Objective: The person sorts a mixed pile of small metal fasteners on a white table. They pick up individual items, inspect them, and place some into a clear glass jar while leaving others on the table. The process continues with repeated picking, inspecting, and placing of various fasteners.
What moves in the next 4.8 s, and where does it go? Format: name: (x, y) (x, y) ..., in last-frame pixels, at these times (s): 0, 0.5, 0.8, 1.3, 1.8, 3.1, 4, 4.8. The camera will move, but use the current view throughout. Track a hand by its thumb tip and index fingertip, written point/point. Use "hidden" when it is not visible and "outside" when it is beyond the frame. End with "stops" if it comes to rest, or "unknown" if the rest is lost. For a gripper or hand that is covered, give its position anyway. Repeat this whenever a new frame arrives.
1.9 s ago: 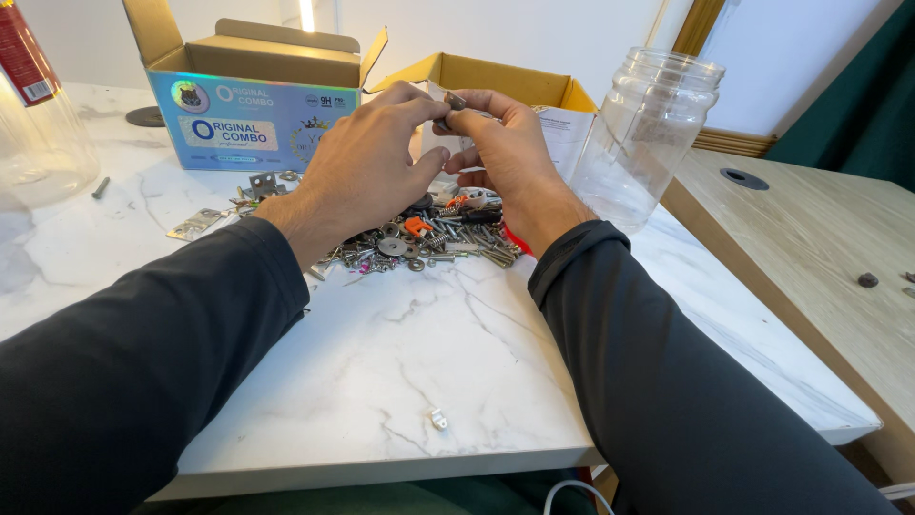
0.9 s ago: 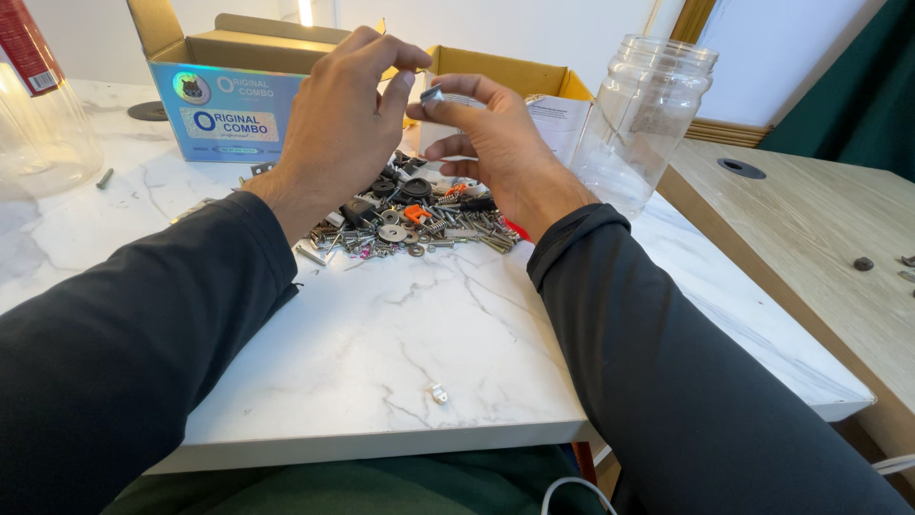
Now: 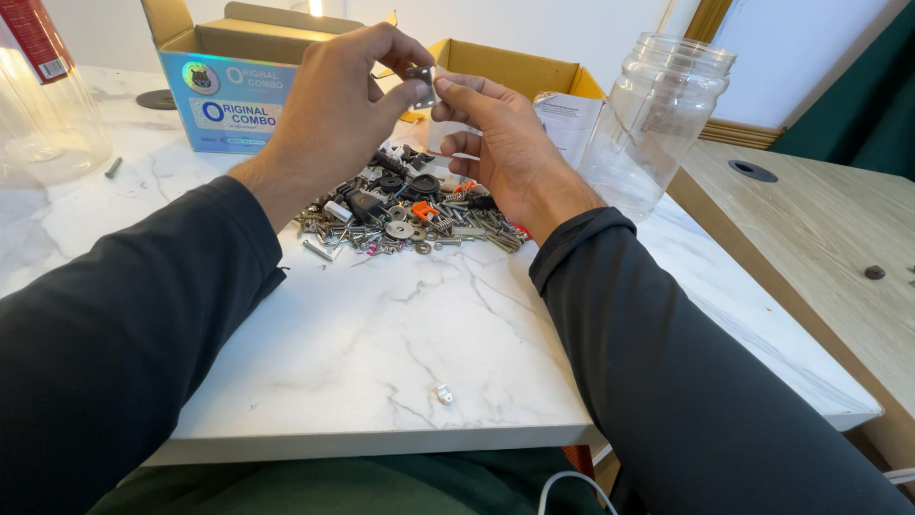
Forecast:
small metal bracket: (422, 87) (270, 29) hidden hidden hidden hidden hidden hidden
round black plastic cap: (423, 185) (423, 185) (423, 185) (423, 185) hidden hidden (427, 113) (429, 64)
left hand: (423, 90)/(421, 62) (250, 29)/(253, 16) (278, 51)/(281, 50) (417, 117)/(406, 100) (462, 179)/(433, 159) (436, 188)/(444, 176) (422, 101)/(420, 81) (412, 55)/(415, 36)
right hand: (443, 82)/(435, 90) (454, 99)/(453, 105) (490, 109)/(489, 110) (495, 135)/(489, 119) (457, 176)/(449, 160) (469, 170)/(464, 163) (430, 111)/(433, 89) (451, 64)/(450, 50)

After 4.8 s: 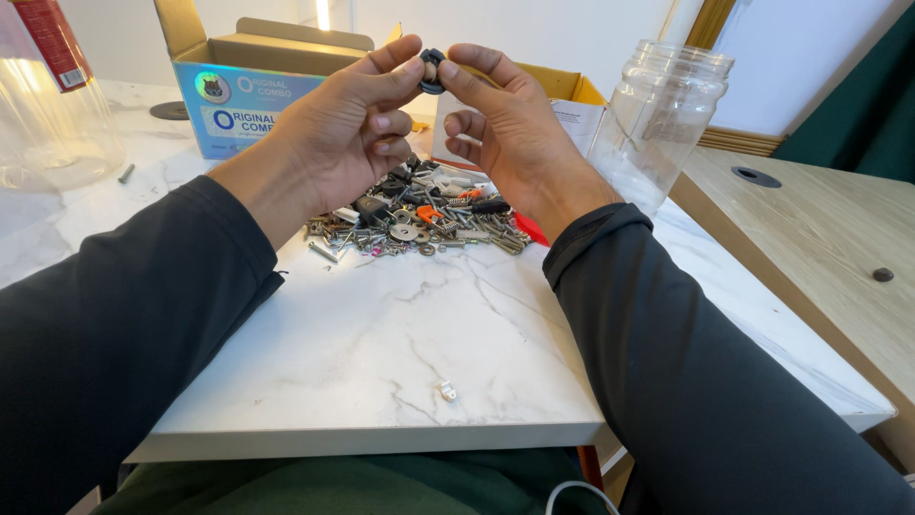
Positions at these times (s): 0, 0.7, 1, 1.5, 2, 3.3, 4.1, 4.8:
round black plastic cap: (432, 72) (413, 83) (422, 85) (545, 91) hidden hidden hidden hidden
left hand: (416, 64)/(419, 46) (407, 75)/(397, 71) (407, 82)/(408, 74) (442, 146)/(448, 141) (436, 199)/(435, 187) (421, 185)/(423, 169) (417, 88)/(387, 40) (428, 101)/(428, 87)
right hand: (454, 71)/(453, 58) (427, 116)/(433, 87) (426, 110)/(432, 87) (539, 100)/(548, 81) (502, 135)/(522, 95) (442, 167)/(436, 157) (428, 108)/(424, 108) (442, 99)/(434, 96)

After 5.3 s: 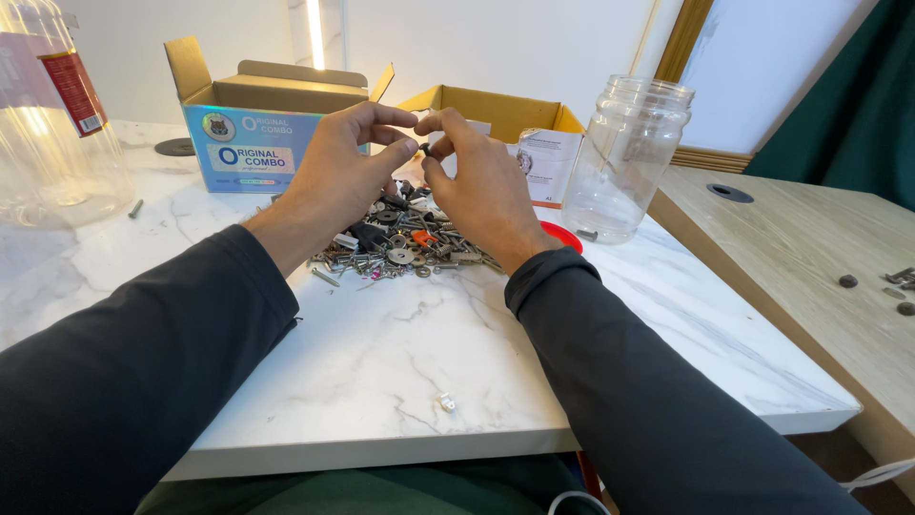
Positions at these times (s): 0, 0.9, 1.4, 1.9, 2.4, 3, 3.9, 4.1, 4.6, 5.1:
dark round-head bolt: (425, 149) (652, 63) hidden hidden hidden hidden hidden hidden hidden hidden
left hand: (412, 147)/(412, 125) (419, 197)/(425, 189) (423, 208)/(427, 202) (427, 211)/(428, 206) (430, 216)/(433, 212) (420, 233)/(421, 225) (422, 238)/(408, 224) (417, 235)/(408, 224) (403, 227)/(407, 220) (410, 222)/(406, 208)
right hand: (428, 165)/(428, 133) (610, 107)/(639, 69) (596, 125)/(619, 94) (594, 127)/(613, 90) (588, 120)/(620, 78) (428, 194)/(421, 186) (427, 231)/(429, 218) (429, 230)/(429, 219) (429, 224)/(432, 222) (425, 225)/(427, 215)

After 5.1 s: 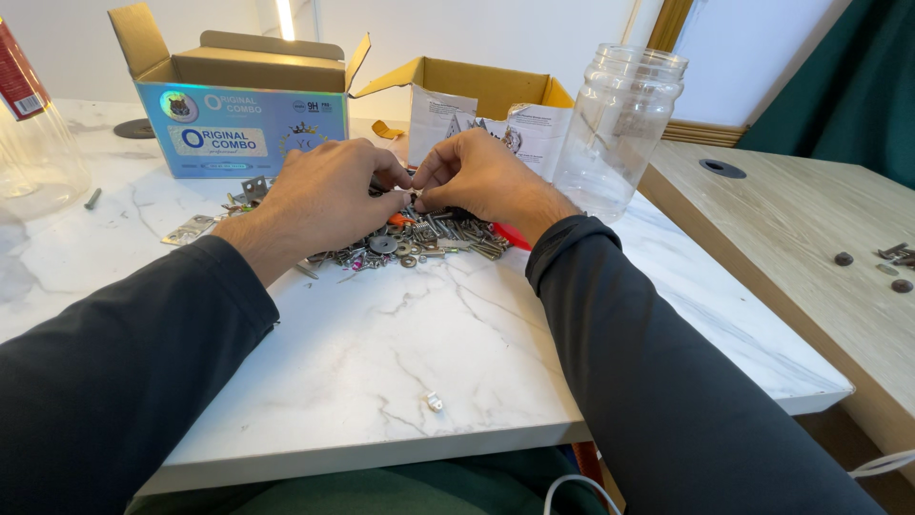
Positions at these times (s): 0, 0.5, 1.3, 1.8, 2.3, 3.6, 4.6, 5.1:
dark round-head bolt: (413, 197) (407, 132) (398, 110) (401, 106) (440, 96) (638, 49) hidden hidden
left hand: (401, 203)/(396, 188) (404, 127)/(407, 124) (383, 104)/(401, 101) (384, 107)/(409, 97) (391, 96)/(426, 89) (419, 116)/(435, 134) (453, 255)/(443, 222) (433, 236)/(417, 215)
right hand: (417, 206)/(419, 196) (415, 122)/(433, 115) (388, 127)/(403, 135) (407, 110)/(409, 106) (433, 105)/(443, 89) (632, 58)/(631, 45) (593, 36)/(596, 27) (400, 157)/(392, 152)

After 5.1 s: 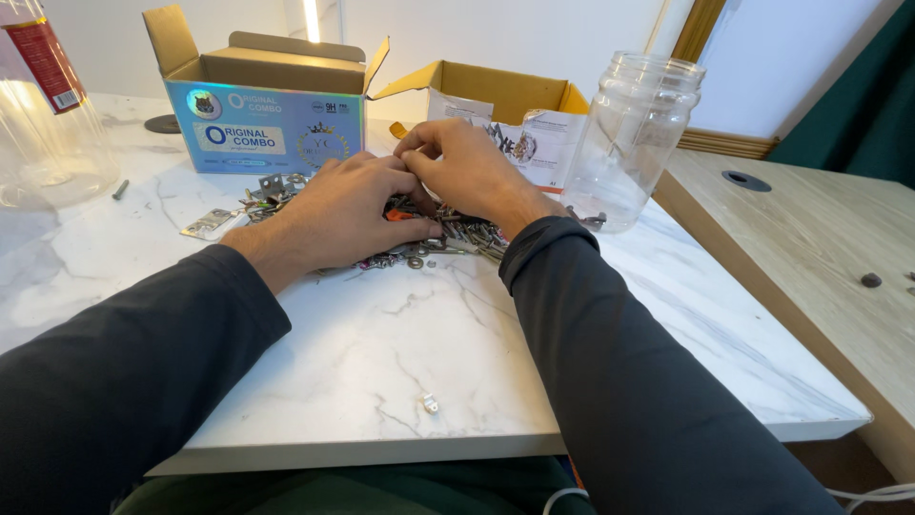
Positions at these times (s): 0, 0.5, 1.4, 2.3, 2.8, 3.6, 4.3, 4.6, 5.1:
orange plastic piece: (399, 216) (383, 188) (387, 135) (513, 90) (501, 87) hidden hidden hidden hidden
black plug adapter: (345, 230) (345, 230) (345, 230) (345, 230) (345, 230) (345, 230) (337, 212) (338, 204) (343, 162)
left hand: (438, 238)/(423, 217) (416, 218)/(406, 207) (400, 156)/(397, 130) (406, 169)/(403, 160) (394, 166)/(391, 154) (321, 172)/(352, 155) (372, 243)/(365, 212) (368, 224)/(360, 199) (377, 188)/(363, 149)
right hand: (407, 159)/(400, 154) (422, 187)/(415, 177) (406, 140)/(406, 126) (506, 106)/(506, 90) (476, 113)/(505, 85) (333, 221)/(355, 197) (397, 190)/(406, 189) (388, 224)/(409, 213) (379, 162)/(381, 161)

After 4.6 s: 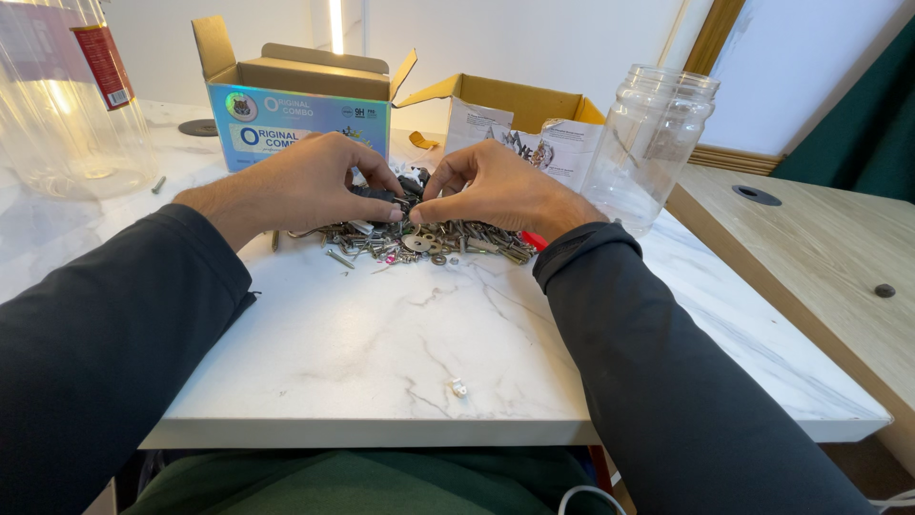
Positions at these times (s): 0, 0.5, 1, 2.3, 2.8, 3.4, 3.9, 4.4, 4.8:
black plug adapter: (376, 197) (385, 156) (434, 125) hidden hidden hidden hidden hidden hidden
left hand: (397, 221)/(390, 199) (408, 187)/(396, 151) (394, 154)/(387, 103) (405, 201)/(401, 174) (414, 198)/(407, 180) (421, 191)/(418, 180) (430, 210)/(430, 191) (409, 198)/(424, 194) (413, 197)/(431, 199)
right hand: (418, 220)/(436, 212) (412, 162)/(413, 163) (462, 118)/(461, 115) (500, 134)/(528, 104) (520, 118)/(506, 113) (447, 197)/(432, 187) (467, 184)/(451, 174) (443, 228)/(443, 216) (438, 215)/(440, 203)

